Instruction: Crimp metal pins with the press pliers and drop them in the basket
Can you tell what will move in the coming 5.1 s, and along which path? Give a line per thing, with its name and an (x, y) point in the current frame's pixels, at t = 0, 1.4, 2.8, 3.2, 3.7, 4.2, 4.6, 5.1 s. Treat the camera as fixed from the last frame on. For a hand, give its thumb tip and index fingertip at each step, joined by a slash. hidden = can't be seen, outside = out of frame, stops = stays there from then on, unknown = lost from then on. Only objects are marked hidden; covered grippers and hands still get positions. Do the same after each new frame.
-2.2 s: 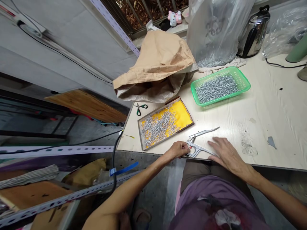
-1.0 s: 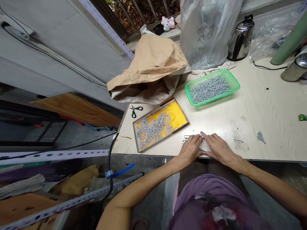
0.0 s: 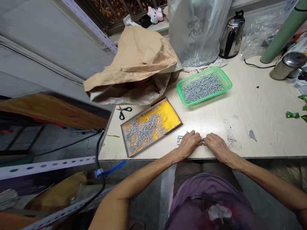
left hand: (203, 143)/(200, 142) (191, 144)/(194, 138) (182, 145)/(181, 147) (182, 148)/(180, 150) (183, 152)/(180, 154) stops
right hand: (205, 141)/(204, 144) (181, 113)/(178, 113) (204, 151)/(202, 151) (204, 151)/(202, 151) (202, 152)/(202, 149) (201, 153)/(196, 128) (200, 150)/(195, 128) (201, 148)/(199, 135)

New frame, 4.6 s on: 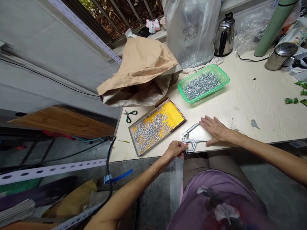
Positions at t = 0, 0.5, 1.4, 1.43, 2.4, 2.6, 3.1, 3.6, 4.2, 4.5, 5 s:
small metal pin: hidden hidden hidden hidden hidden hidden hidden hidden (173, 124) (187, 137) (188, 141)
left hand: (189, 147)/(187, 149) (190, 145)/(186, 150) (204, 141)/(206, 135) (205, 141)/(205, 135) (214, 156)/(214, 144) (215, 157)/(214, 146) (201, 133)/(203, 127) (167, 117)/(167, 118) (172, 124)/(173, 124) (187, 135)/(186, 138) (190, 139)/(187, 144)
right hand: (205, 144)/(198, 123) (207, 142)/(203, 129) (209, 141)/(208, 135) (209, 140)/(208, 136) (203, 123)/(203, 125) (188, 140)/(189, 141) (179, 115)/(176, 116) (203, 104)/(198, 98) (209, 140)/(204, 139) (209, 144)/(204, 141) (209, 144)/(205, 141)

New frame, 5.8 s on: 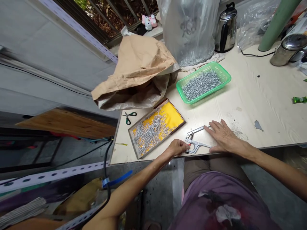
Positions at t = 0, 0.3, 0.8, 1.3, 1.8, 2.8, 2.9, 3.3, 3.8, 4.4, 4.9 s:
small metal pin: hidden hidden hidden hidden hidden hidden hidden hidden (175, 127) (187, 143) (187, 144)
left hand: (193, 147)/(186, 151) (193, 147)/(186, 151) (189, 145)/(186, 150) (207, 146)/(210, 133) (208, 145)/(206, 145) (214, 159)/(215, 150) (207, 157)/(207, 149) (174, 125)/(175, 127) (174, 128)/(176, 128) (189, 142)/(187, 143) (188, 144)/(186, 148)
right hand: (209, 148)/(203, 126) (209, 147)/(204, 129) (210, 145)/(207, 138) (212, 146)/(209, 132) (212, 143)/(212, 145) (188, 141)/(190, 141) (187, 141)/(188, 142) (187, 109)/(185, 110) (206, 139)/(203, 138) (210, 147)/(206, 147) (209, 148)/(207, 145)

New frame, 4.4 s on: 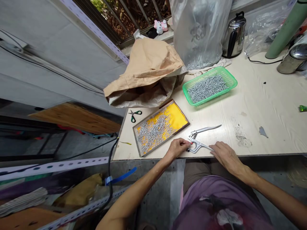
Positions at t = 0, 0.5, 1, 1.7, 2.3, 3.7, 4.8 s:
left hand: (192, 144)/(190, 145) (191, 146)/(189, 149) (191, 146)/(189, 150) (206, 150)/(208, 140) (211, 144)/(208, 142) (201, 145)/(202, 139) (179, 129)/(179, 131)
right hand: (213, 150)/(209, 150) (212, 151)/(209, 148) (210, 149)/(208, 128) (211, 147)/(208, 138) (215, 142)/(213, 143) (183, 129)/(182, 130) (210, 149)/(205, 148)

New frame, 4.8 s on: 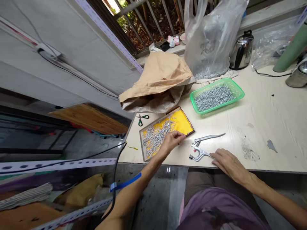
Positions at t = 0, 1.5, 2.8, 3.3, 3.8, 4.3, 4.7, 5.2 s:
small metal pin: (185, 136) (193, 159) hidden hidden hidden hidden hidden hidden
left hand: (184, 136)/(184, 138) (196, 159)/(191, 162) (214, 152)/(210, 152) (219, 170)/(220, 160) (214, 168)/(217, 159) (191, 142)/(193, 138) (174, 122)/(176, 125) (190, 153)/(189, 155)
right hand: (214, 160)/(209, 158) (212, 161)/(212, 141) (213, 150)/(216, 153) (220, 141)/(219, 141) (191, 151)/(192, 153) (194, 118)/(193, 120) (211, 128)/(208, 127) (215, 164)/(212, 163)

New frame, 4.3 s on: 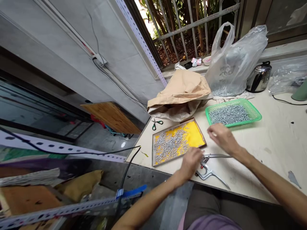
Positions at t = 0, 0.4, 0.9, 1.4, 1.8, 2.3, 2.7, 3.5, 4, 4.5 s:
silver press pliers: (210, 167) (210, 167) (211, 166) (210, 168) (209, 168) (210, 170) (215, 170) (209, 163) stops
small metal pin: hidden hidden (200, 168) (200, 173) (199, 174) (200, 174) hidden hidden hidden hidden
left hand: (202, 156)/(204, 152) (186, 132)/(187, 136) (199, 167)/(197, 169) (200, 174)/(196, 176) (201, 176)/(196, 178) (202, 173)/(199, 173) (219, 178)/(223, 166) (228, 190)/(230, 176) (232, 201)/(232, 182) (190, 141)/(192, 141)
right hand: (209, 132)/(207, 133) (226, 145)/(222, 143) (226, 185)/(223, 184) (228, 184)/(226, 188) (221, 183)/(222, 158) (224, 179)/(223, 167) (225, 181)/(226, 167) (228, 162)/(229, 159) (200, 163)/(200, 165) (213, 120)/(210, 121)

